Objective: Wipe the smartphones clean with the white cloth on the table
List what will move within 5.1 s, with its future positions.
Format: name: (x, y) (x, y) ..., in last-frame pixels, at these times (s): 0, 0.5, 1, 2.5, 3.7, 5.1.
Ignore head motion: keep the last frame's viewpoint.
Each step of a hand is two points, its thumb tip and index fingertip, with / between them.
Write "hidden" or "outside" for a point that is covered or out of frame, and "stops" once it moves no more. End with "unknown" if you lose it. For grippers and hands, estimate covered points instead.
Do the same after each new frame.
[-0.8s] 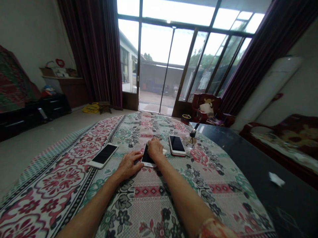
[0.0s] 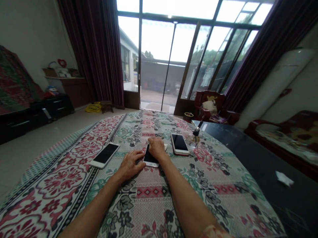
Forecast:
small white cloth: (165, 146) (152, 139) (155, 137) (143, 151) (143, 167) (156, 162)
left hand: (144, 163)/(146, 155) (144, 163)/(146, 155) (144, 163)/(146, 155) (144, 165)/(144, 149) (136, 167)/(146, 159) (143, 165)/(146, 159)
right hand: (151, 144)/(148, 143) (155, 141)/(152, 140) (157, 140)/(154, 138) (150, 157)/(143, 155) (155, 171)/(144, 171) (162, 163)/(157, 165)

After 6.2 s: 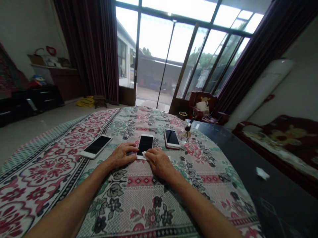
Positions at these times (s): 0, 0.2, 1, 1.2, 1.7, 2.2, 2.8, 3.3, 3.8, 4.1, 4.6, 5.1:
small white cloth: (145, 154) (150, 150) (141, 156) (145, 155) (143, 153) (146, 144) (151, 135) (150, 145) (149, 139) (147, 136) (143, 134) (140, 135)
left hand: (136, 156)/(139, 151) (136, 156)/(139, 151) (135, 157)/(138, 149) (136, 157)/(138, 149) (136, 157)/(137, 148) (135, 157)/(138, 148) stops
right hand: (149, 158)/(144, 157) (153, 154)/(148, 153) (144, 158)/(140, 157) (150, 157)/(145, 156) (149, 156)/(143, 156) (151, 147)/(145, 147) (153, 139)/(151, 139) (152, 151)/(149, 151) (151, 140)/(149, 142) (150, 138)/(146, 138) (148, 137)/(143, 135) (145, 138)/(139, 137)

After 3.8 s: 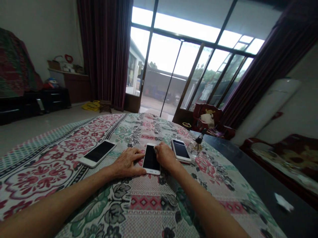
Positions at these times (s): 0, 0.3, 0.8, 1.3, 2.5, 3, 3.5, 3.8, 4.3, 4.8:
small white cloth: (156, 149) (154, 146) (150, 142) (146, 144) (144, 163) (142, 164) (142, 166) (141, 167) (148, 172) (148, 171)
left hand: (144, 171)/(146, 158) (144, 172)/(147, 156) (145, 167)/(146, 156) (144, 167)/(146, 158) (143, 169)/(144, 151) (142, 174)/(145, 153) (141, 178)/(146, 156) stops
right hand: (158, 151)/(156, 153) (157, 148)/(152, 148) (155, 146)/(149, 143) (152, 147)/(145, 145) (149, 166)/(140, 163) (150, 169)/(140, 166) (150, 172)/(140, 171) (150, 172)/(140, 171) (156, 172)/(148, 175) (156, 172)/(148, 176)

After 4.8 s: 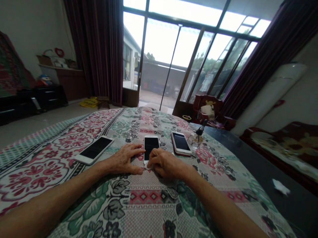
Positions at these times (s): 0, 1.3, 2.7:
small white cloth: (148, 166) (155, 162) (148, 157)
left hand: (141, 173)/(145, 152) (142, 161)/(145, 151) (138, 163)/(145, 149)
right hand: (156, 166)/(148, 170) (162, 162)/(155, 163) (153, 161)/(152, 164)

